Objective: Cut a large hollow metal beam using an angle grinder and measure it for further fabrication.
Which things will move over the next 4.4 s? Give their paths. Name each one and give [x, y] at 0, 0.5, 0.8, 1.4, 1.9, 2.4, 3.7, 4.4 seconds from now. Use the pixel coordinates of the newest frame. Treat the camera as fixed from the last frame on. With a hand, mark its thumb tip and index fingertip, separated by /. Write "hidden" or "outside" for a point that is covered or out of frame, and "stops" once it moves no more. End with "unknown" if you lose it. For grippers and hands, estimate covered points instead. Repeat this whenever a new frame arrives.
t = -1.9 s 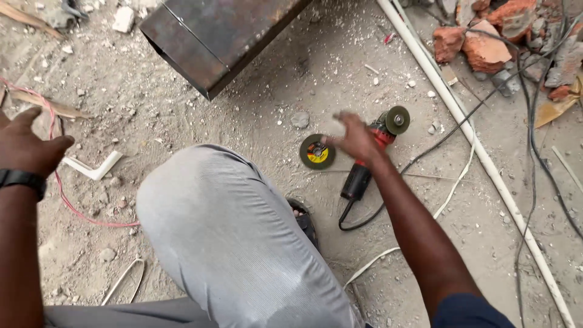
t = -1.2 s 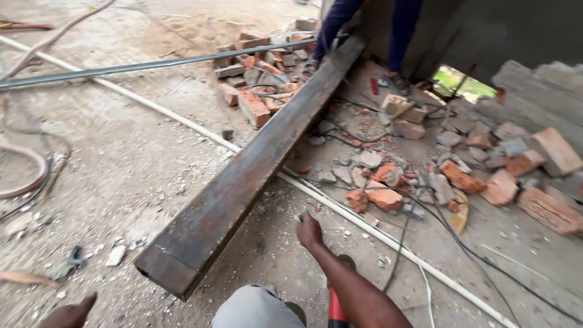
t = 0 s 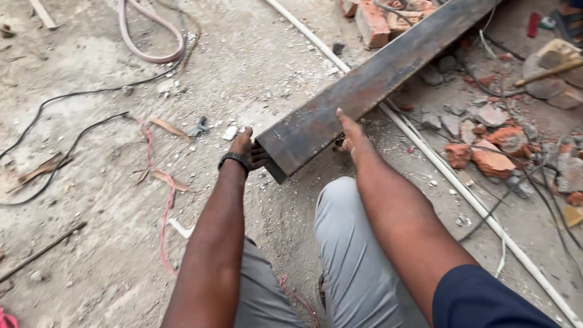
long hollow steel beam: [378, 77] [380, 76] [375, 76] [367, 77] [378, 81] [391, 88] [389, 110] [392, 87]
left hand: [248, 129]/[260, 146] [241, 132]/[252, 142] [238, 124]/[250, 128] [235, 136]/[242, 140] [249, 142]/[253, 146] [267, 151]/[268, 160] [275, 175]/[280, 185] [237, 133]/[242, 139]
right hand: [336, 110]/[339, 120] [330, 118]/[337, 138] [319, 117]/[318, 133] [313, 126]/[315, 139] [326, 139]/[318, 143] [339, 145]/[336, 150] [354, 152]/[357, 161] [319, 125]/[329, 140]

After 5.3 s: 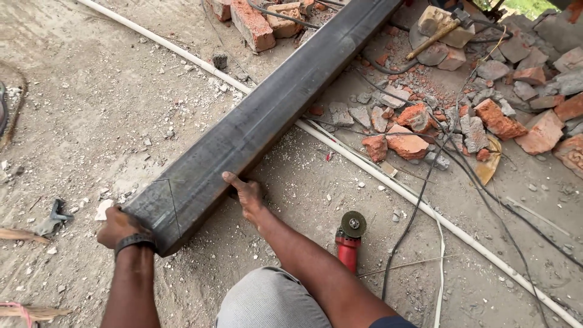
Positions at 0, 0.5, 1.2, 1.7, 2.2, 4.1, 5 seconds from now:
long hollow steel beam: [278, 103] [268, 118] [261, 120] [265, 116] [220, 167] [227, 129] [227, 129]
left hand: [115, 213]/[119, 216] [149, 221]/[166, 231] [168, 242]/[180, 249] [190, 257]/[200, 263] [164, 224]/[180, 232] outside [31, 246]/outside
right hand: [226, 177]/[240, 189] [251, 187]/[265, 186] [254, 166]/[265, 170] [256, 168]/[260, 172] [255, 152]/[261, 153] [218, 77]/[220, 74] [180, 123]/[174, 114]

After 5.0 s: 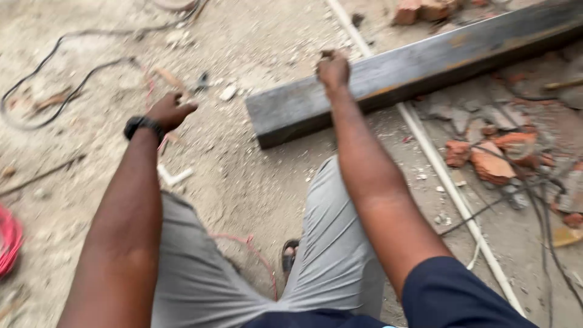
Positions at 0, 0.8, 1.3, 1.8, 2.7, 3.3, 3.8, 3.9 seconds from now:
metal try square: hidden hidden [410, 3] [273, 30] [275, 112] [274, 101] [271, 100] [271, 98]
left hand: [196, 105]/[179, 94] [201, 93]/[177, 72] [209, 66]/[175, 27] unknown
right hand: [322, 63]/[321, 53] outside/[530, 6] outside [293, 34]/[295, 32] [325, 64]/[334, 52] [326, 71]/[335, 62] [330, 71]/[330, 62] [330, 69]/[327, 60]

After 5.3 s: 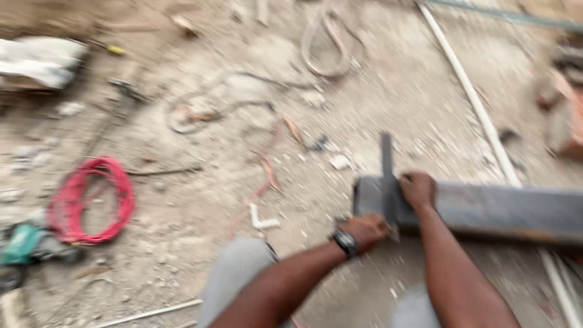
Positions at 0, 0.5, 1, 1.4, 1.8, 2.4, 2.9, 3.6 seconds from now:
metal try square: [389, 187] [395, 183] [402, 178] [408, 175] [399, 173] [395, 158] [378, 128] outside
small white chalk piece: hidden hidden hidden [418, 174] [406, 170] [422, 201] hidden hidden

